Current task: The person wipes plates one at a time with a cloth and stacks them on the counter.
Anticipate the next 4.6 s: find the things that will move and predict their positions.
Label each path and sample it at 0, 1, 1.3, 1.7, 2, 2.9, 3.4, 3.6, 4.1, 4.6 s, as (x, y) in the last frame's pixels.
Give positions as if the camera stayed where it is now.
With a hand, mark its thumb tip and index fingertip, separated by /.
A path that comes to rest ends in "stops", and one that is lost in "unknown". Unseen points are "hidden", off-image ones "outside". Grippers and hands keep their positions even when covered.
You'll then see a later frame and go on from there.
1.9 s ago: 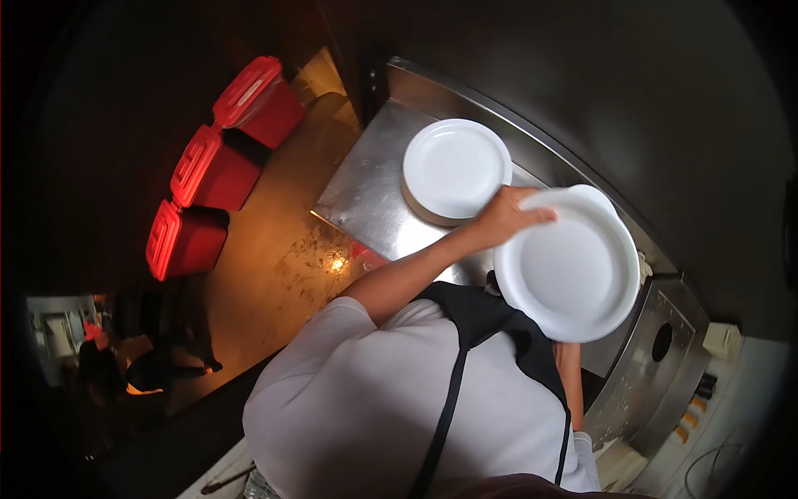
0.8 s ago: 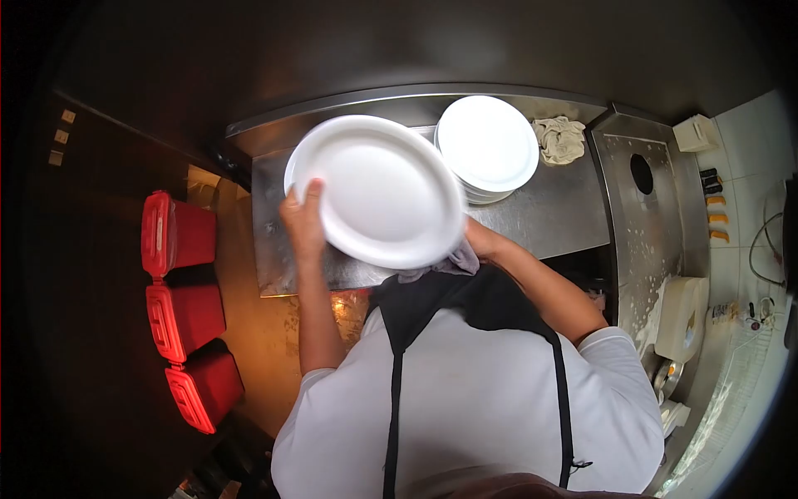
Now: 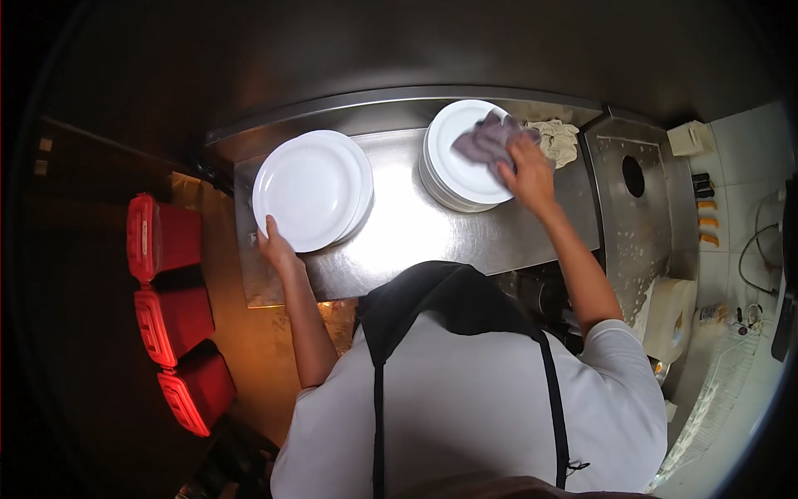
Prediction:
purple-grey cloth: (491, 140) (469, 164) (507, 119) (520, 171) (525, 144) (416, 260) (531, 215) (500, 136) (406, 292) (529, 101)
white plate: (476, 151) (476, 151) (476, 151) (485, 152) (485, 152) (496, 221) (432, 206) (465, 225) (440, 234) (312, 196)
left hand: (268, 216)/(267, 212) (346, 176)/(341, 156) (394, 160)/(394, 142) (449, 121)/(440, 108) (456, 117)/(442, 109) (476, 180)/(432, 124) (394, 182)/(388, 162) (436, 200)/(420, 153) (393, 214)/(383, 190) (267, 206)/(263, 200)
right hand: (500, 165)/(507, 145) (461, 193)/(463, 166) (497, 138)/(502, 118) (508, 196)/(514, 169) (519, 161)/(535, 149) (490, 198)/(462, 195) (533, 226)/(506, 209) (518, 183)/(491, 176) (460, 230)/(438, 233) (535, 119)/(537, 110)

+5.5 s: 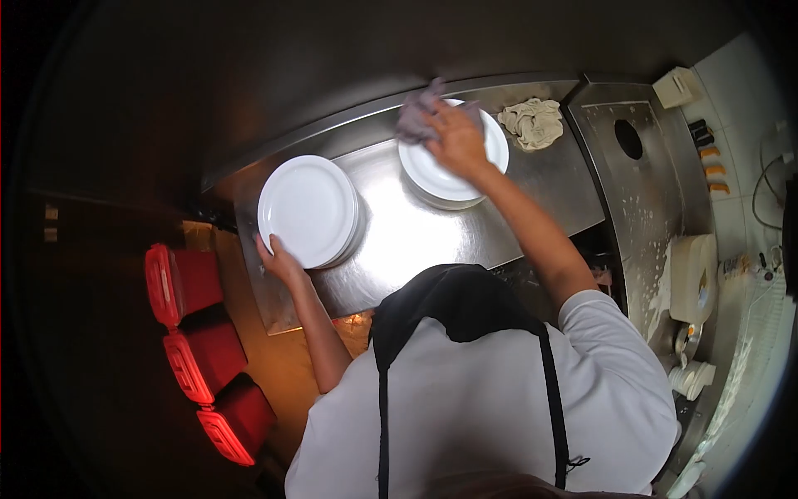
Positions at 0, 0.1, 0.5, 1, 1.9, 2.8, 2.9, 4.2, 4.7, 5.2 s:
purple-grey cloth: (433, 115) (421, 147) (465, 112) (492, 159) (415, 132) (508, 157) (476, 124) (454, 123) (460, 148) (450, 176)
white plate: (454, 151) (454, 151) (454, 151) (457, 148) (463, 204) (449, 220) (459, 222) (305, 222) (302, 211) (314, 214)
left hand: (271, 237)/(257, 233) (266, 234)/(251, 228) (316, 183)/(314, 169) (420, 123)/(405, 116) (418, 164)/(376, 145) (405, 183)/(406, 176) (411, 185)/(411, 171) (322, 217)/(325, 213) (272, 239)/(275, 233) (264, 237)/(251, 223)
right hand: (432, 143)/(428, 116) (429, 173)/(421, 146) (465, 138)/(458, 113) (497, 187)/(491, 162) (480, 175)/(450, 172) (521, 174)/(486, 165) (504, 155)/(473, 153) (443, 151)/(458, 125) (471, 176)/(480, 153) (460, 192)/(467, 173)

